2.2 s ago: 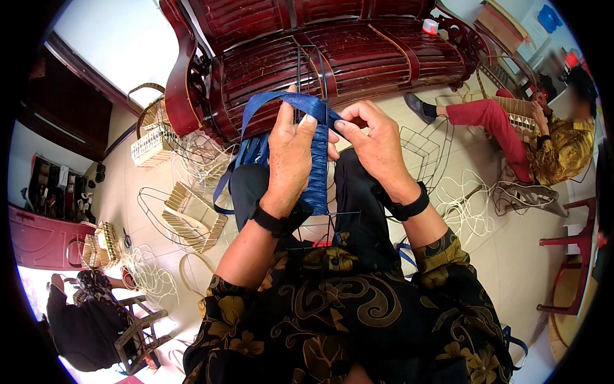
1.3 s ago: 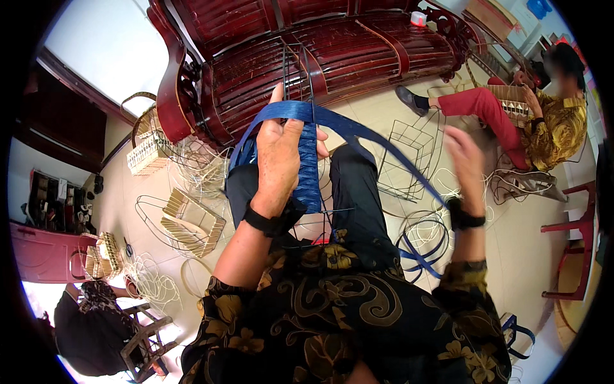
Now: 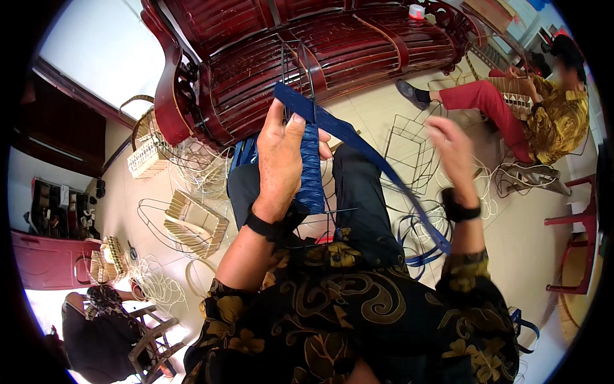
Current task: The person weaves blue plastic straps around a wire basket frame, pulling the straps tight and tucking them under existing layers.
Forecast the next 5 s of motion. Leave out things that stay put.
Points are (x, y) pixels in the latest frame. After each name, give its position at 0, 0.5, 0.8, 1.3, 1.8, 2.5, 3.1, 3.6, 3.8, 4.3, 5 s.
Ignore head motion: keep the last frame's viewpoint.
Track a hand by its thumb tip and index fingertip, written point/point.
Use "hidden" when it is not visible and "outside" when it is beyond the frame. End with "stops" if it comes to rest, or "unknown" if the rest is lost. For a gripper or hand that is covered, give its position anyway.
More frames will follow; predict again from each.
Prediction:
long blue plastic strap: (345, 132) (403, 126) (347, 126) (332, 109) (341, 109) (338, 106) (331, 110) (336, 111) (331, 110) (304, 119) (297, 117)
left hand: (299, 110)/(304, 106) (295, 113)/(286, 93) (301, 112)/(303, 96) (299, 110)/(304, 97) (285, 109)/(310, 101) (300, 117)/(312, 123) (309, 125)/(317, 120) (308, 126)/(320, 123) (302, 117)/(317, 116) (294, 111)/(310, 113) (291, 122)/(296, 112)
right hand: (434, 138)/(433, 129) (431, 142)/(434, 142) (375, 131)/(374, 107) (352, 104)/(348, 101) (357, 101)/(369, 110) (350, 103)/(355, 109) (334, 102)/(346, 115) (343, 104)/(356, 121) (337, 104)/(348, 124) (300, 108)/(318, 122) (295, 105)/(308, 121)

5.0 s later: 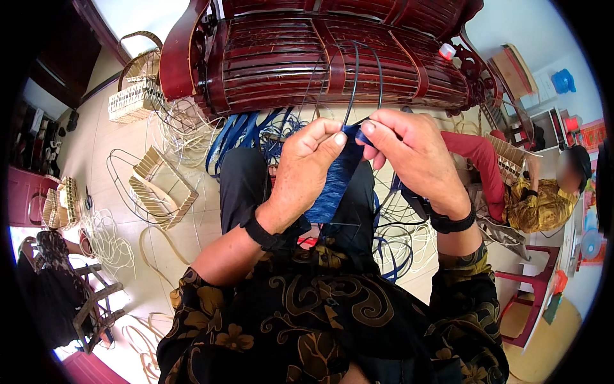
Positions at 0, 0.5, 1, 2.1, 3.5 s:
black wire basket frame with blue wrapping: (340, 171) (343, 170) (349, 162) (365, 146) (344, 149)
long blue plastic strap: (361, 136) (350, 125) (360, 119) (368, 85) (355, 65)
left hand: (343, 135)/(350, 124) (355, 135)/(350, 115) (353, 120)/(349, 115) (368, 116)/(353, 82) (326, 85)/(328, 87)
right hand: (367, 125)/(368, 144) (359, 115)/(367, 130) (369, 135)/(359, 129) (380, 74)/(380, 69) (363, 112)/(354, 128)

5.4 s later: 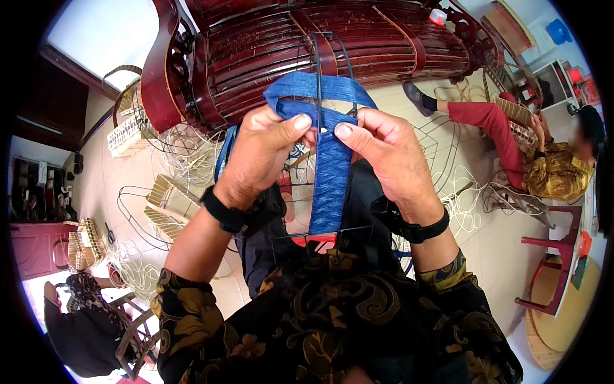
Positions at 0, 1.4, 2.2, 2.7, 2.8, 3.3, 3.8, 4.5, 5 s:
black wire basket frame with blue wrapping: (332, 163) (332, 158) (327, 158) (321, 157) (323, 158) (320, 156) (318, 159) (325, 153) (318, 165)
long blue plastic strap: (302, 86) (296, 84) (292, 85) (284, 95) (287, 96) (280, 101) (274, 102) (275, 101) (253, 129)
left hand: (306, 119)/(317, 115) (302, 104)/(314, 108) (293, 111)/(310, 103) (296, 117)/(303, 107) (292, 114)/(299, 108) (286, 116)/(294, 136) (290, 118)/(297, 112) (293, 110)/(304, 104) (256, 102)/(272, 100)
right hand: (340, 127)/(336, 136) (338, 135)/(351, 148) (332, 128)/(351, 146) (340, 120)/(323, 128) (348, 115)/(305, 133) (344, 114)/(294, 137) (336, 130)/(326, 153) (288, 100)/(294, 81) (225, 115)/(246, 99)

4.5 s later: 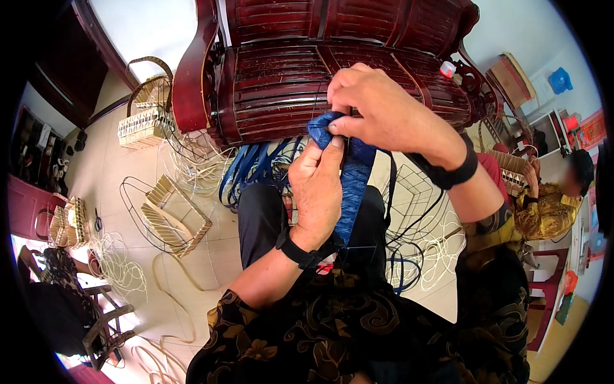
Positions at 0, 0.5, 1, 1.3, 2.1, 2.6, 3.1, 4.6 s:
black wire basket frame with blue wrapping: (355, 177) (350, 185) (346, 181) (344, 184) stops
long blue plastic strap: (322, 127) (305, 145) (316, 136) (312, 135) (313, 136) (331, 133) (324, 124) (266, 135)
left hand: (336, 137)/(344, 134) (310, 123)/(320, 125) (304, 128)/(313, 126) (301, 133)/(314, 134) (302, 146)/(292, 128) (305, 134)/(314, 119) (297, 126)/(312, 89) (135, 166)/(140, 166)
right hand: (336, 128)/(340, 114) (293, 126)/(309, 118) (355, 154)/(355, 153) (345, 151)/(331, 151) (346, 147)/(338, 157) (346, 146)/(335, 162) (344, 145)/(335, 157) (344, 145)/(338, 154)

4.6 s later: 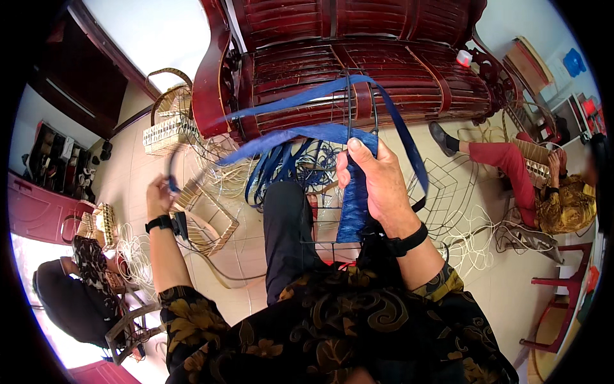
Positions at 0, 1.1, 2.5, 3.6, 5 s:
black wire basket frame with blue wrapping: (355, 182) (359, 180) (361, 179) (357, 211) (373, 227)
long blue plastic strap: (283, 136) (289, 146) (303, 150) (285, 165) (318, 178)
left hand: (161, 172)/(165, 171) (133, 232)/(126, 223) (164, 150)/(165, 143) (145, 253)/(143, 256) (183, 170)/(181, 159)
right hand: (352, 141)/(348, 150) (357, 141)/(351, 152) (359, 144)/(351, 158) (347, 180)/(338, 187) (372, 207)/(359, 216)

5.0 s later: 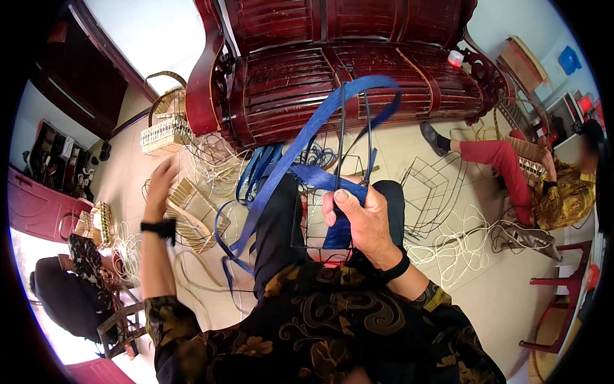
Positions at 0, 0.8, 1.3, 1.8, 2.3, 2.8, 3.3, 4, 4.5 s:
long blue plastic strap: (286, 161) (274, 144) (284, 158) (287, 169) (279, 164) (282, 157) (278, 181) (271, 183) (254, 181)
left hand: (174, 165)/(173, 155) (120, 232)/(112, 233) (170, 159)/(168, 147) (212, 106)/(215, 106) (310, 155)/(336, 170) (307, 146)/(313, 167) (312, 162)/(316, 178) (296, 163)/(304, 166) (280, 165)/(292, 163)
right hand: (339, 189)/(328, 200) (340, 183)/(329, 196) (338, 184)/(329, 190) (337, 183)/(329, 185) (331, 177)/(320, 168) (320, 187)/(321, 181) (319, 188)/(320, 178) (335, 173)/(321, 165) (335, 167)/(316, 163)

